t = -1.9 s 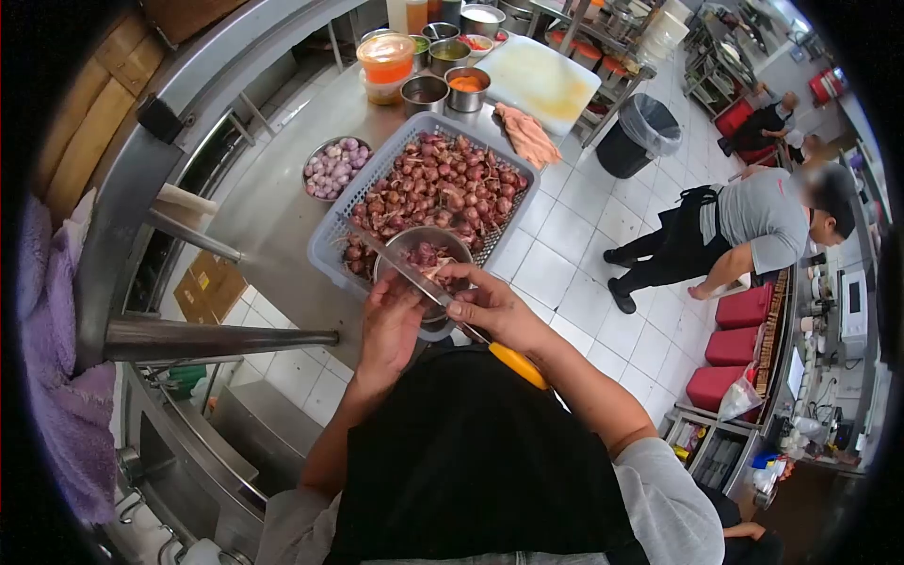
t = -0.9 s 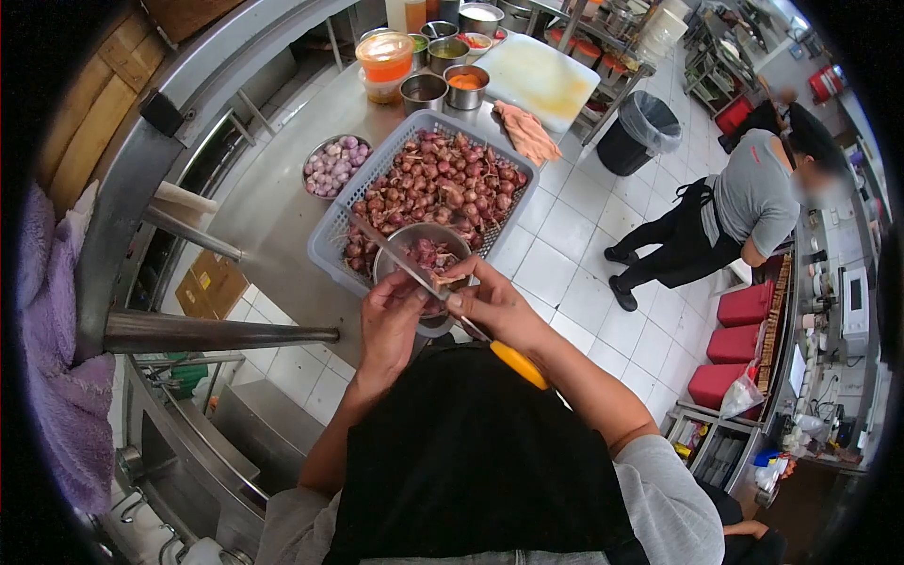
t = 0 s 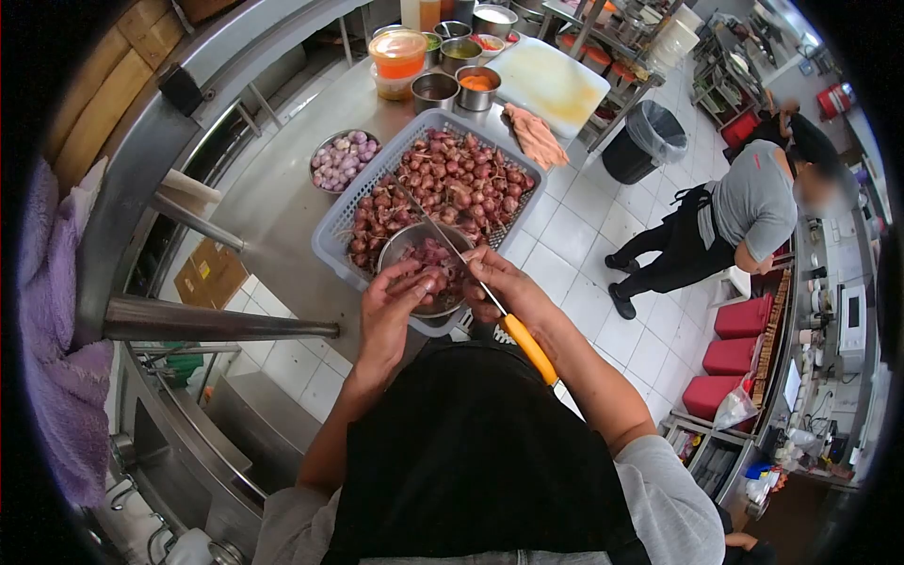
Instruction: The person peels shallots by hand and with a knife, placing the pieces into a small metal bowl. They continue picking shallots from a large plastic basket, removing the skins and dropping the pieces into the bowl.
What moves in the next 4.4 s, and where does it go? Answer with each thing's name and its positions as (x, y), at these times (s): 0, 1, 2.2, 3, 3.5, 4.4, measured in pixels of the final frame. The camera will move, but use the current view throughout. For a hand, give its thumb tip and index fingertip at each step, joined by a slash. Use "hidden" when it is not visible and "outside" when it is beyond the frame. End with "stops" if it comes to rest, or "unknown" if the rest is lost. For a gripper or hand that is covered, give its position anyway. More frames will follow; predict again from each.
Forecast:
yellow-handled knife: (476, 280) (442, 302) (455, 306) (461, 302) (443, 300) (465, 288)
right hand: (475, 263)/(469, 266) (446, 320)/(436, 271) (460, 309)/(445, 280) (462, 298)/(440, 281) (448, 315)/(441, 269) (475, 284)/(450, 273)

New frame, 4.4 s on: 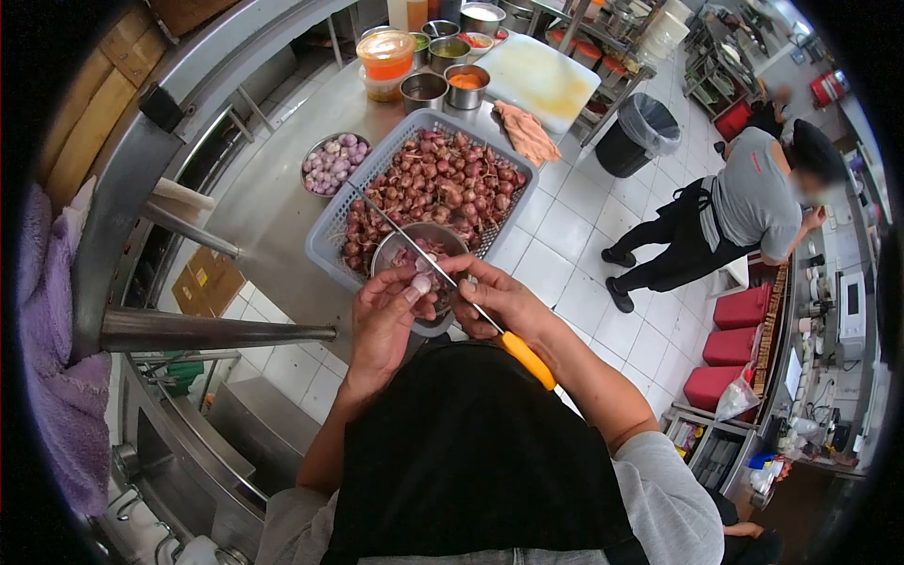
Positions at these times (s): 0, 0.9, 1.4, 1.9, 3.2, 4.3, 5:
yellow-handled knife: (456, 288) (456, 301) (442, 301) (456, 301) (470, 298) (534, 296) (534, 275)
left hand: (412, 291)/(415, 269) (412, 283)/(413, 266) (405, 280)/(402, 265) (411, 284)/(413, 268) (401, 287)/(402, 270) (324, 142)/(315, 144) (285, 228)/(279, 231)
right hand: (466, 284)/(441, 273) (460, 292)/(434, 274) (450, 303)/(430, 272) (459, 295)/(434, 276) (459, 283)/(440, 261) (529, 281)/(516, 267) (525, 254)/(513, 246)

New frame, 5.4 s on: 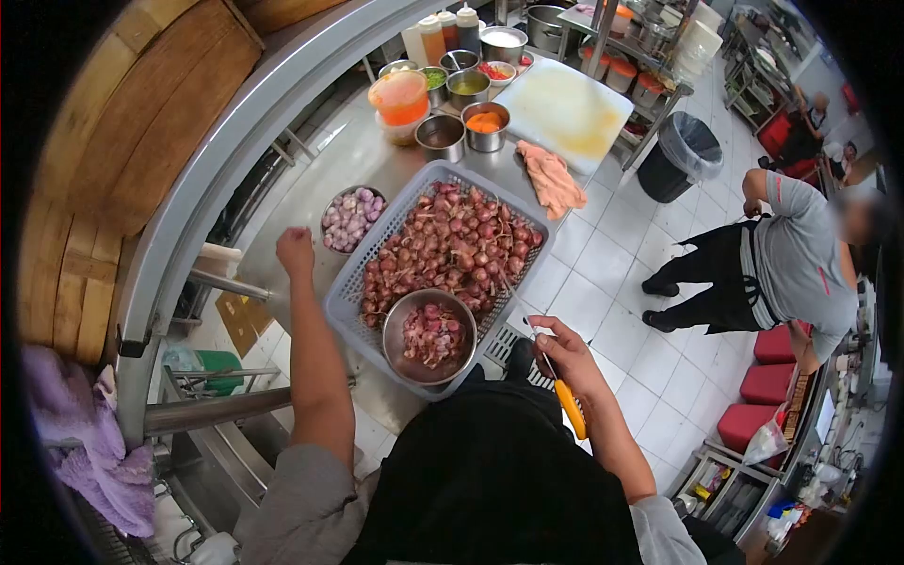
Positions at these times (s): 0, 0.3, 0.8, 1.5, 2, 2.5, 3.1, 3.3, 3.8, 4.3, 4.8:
yellow-handled knife: (542, 353) (539, 365) (553, 397) (551, 370) (476, 391) (441, 392) (436, 368) (446, 359) (429, 386) (419, 393) (421, 386)
reddish shallot: hidden hidden hidden (441, 281) (429, 325) (418, 373) (403, 354) (402, 354) (405, 363) (408, 372) (411, 382)
left hand: (308, 228)/(304, 231) (336, 202)/(336, 202) (432, 254)/(433, 241) (442, 293)/(440, 264) (452, 375)/(440, 351) (417, 375)/(411, 366) (402, 357)/(400, 348) (398, 355)/(405, 344) (404, 364)/(404, 350) (405, 374)/(405, 363) (418, 385)/(420, 371)
right hand: (538, 338)/(528, 325) (536, 352)/(528, 337) (550, 381)/(545, 358) (550, 367)/(538, 342) (484, 409)/(472, 357) (445, 397)/(425, 356) (427, 362)/(411, 353) (440, 345)/(436, 354) (429, 400)/(425, 357) (423, 411)/(422, 374) (422, 393)/(432, 379)

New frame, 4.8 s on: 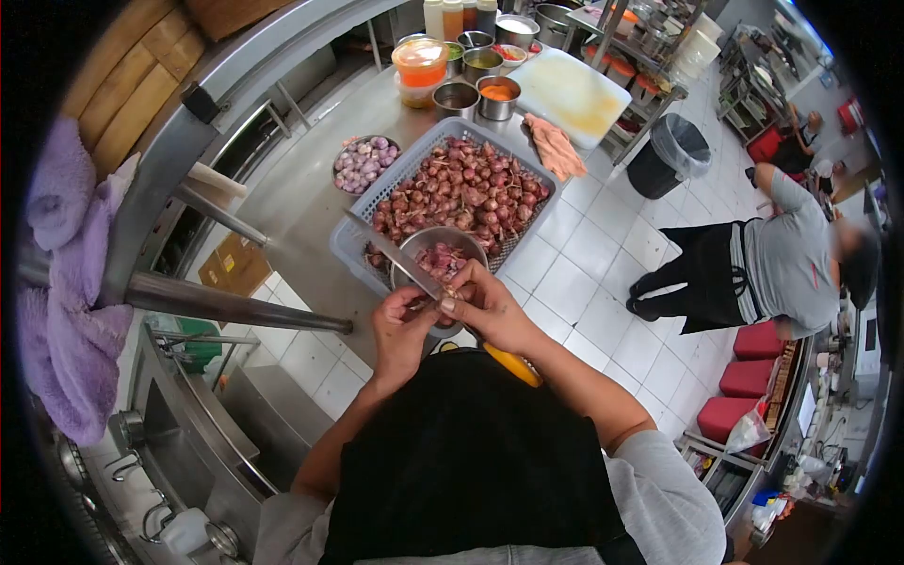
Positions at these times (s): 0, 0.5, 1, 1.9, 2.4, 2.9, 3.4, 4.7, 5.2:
yellow-handled knife: (444, 297) (467, 283) (461, 293) (442, 290) (438, 293) (473, 285) (456, 292) (463, 296) (478, 293)
reddish shallot: (428, 301) (436, 278) (423, 276) hidden hidden (420, 275) (426, 281) (432, 279) (424, 279)
left hand: (435, 303)/(438, 290) (427, 285)/(432, 268) (413, 276)/(418, 257) (422, 287)/(423, 268) (417, 285)/(418, 265) (415, 280)/(414, 261) (417, 279)/(417, 258) (429, 284)/(429, 263) (416, 281)/(417, 264)
right hand: (446, 301)/(454, 292) (465, 270)/(463, 279) (459, 290)/(451, 261) (443, 305)/(442, 270) (442, 309)/(440, 271) (464, 269)/(449, 253) (458, 301)/(447, 266) (458, 279)/(447, 277) (467, 265)/(463, 263)

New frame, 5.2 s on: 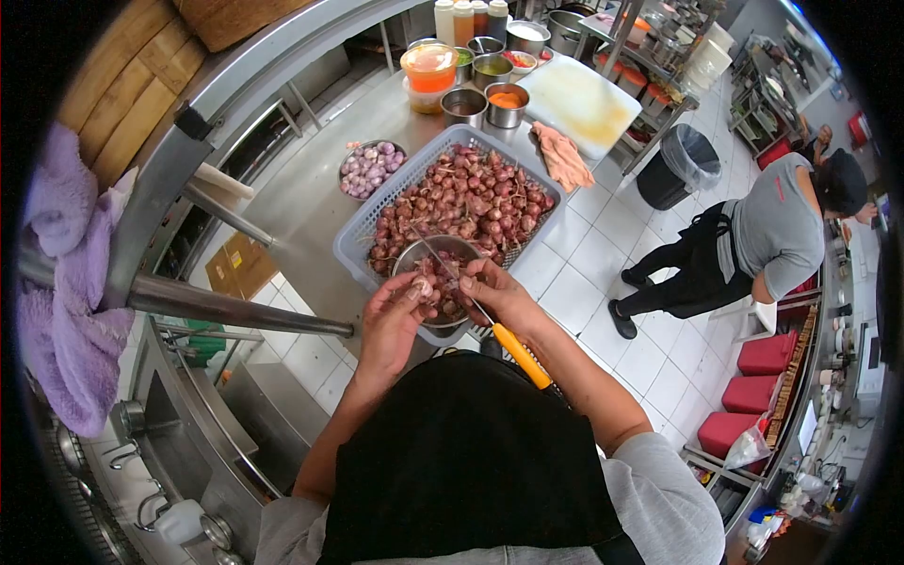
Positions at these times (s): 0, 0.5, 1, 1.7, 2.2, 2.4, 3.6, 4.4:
yellow-handled knife: (476, 304) (442, 304) (470, 298) (448, 310) (458, 304) (458, 306) (456, 306) (446, 305)
right hand: (465, 276)/(462, 273) (448, 319)/(439, 275) (467, 291)/(445, 277) (452, 311)/(433, 281) (460, 301)/(433, 286) (457, 300)/(434, 283) (456, 300)/(429, 284) (456, 319)/(441, 273)

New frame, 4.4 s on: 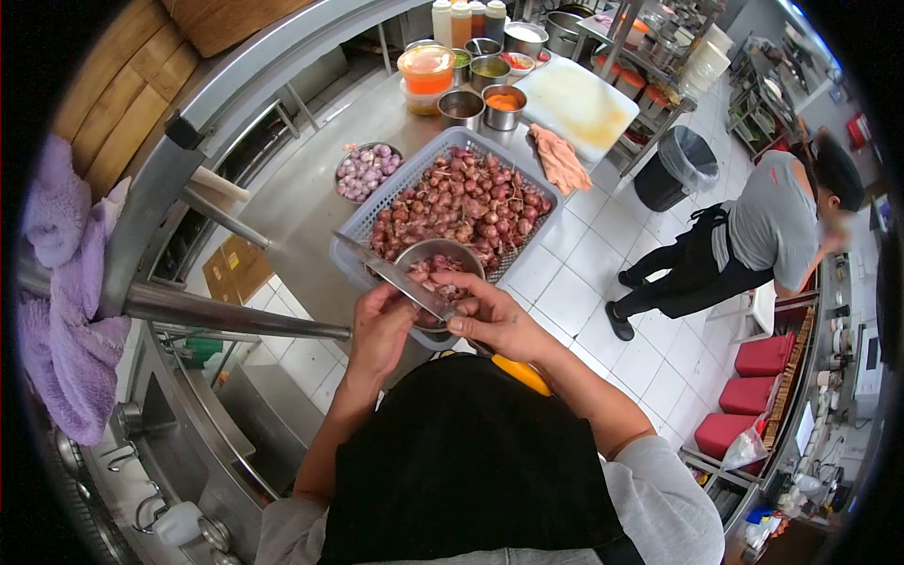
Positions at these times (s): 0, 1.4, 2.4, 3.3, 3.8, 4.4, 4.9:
yellow-handled knife: (442, 311) (442, 317) (441, 318) (472, 297) (467, 311) (472, 306) (447, 312)
left hand: (414, 300)/(418, 275) (416, 302)/(415, 276) (415, 305)/(412, 281) (417, 293)/(424, 280) (440, 292)/(437, 283) (423, 291)/(431, 281) (421, 297)/(424, 281)
right hand: (451, 325)/(437, 279) (451, 337)/(443, 285) (452, 338)/(440, 283) (484, 296)/(451, 275) (470, 310)/(452, 278) (474, 301)/(448, 280) (452, 324)/(437, 284)

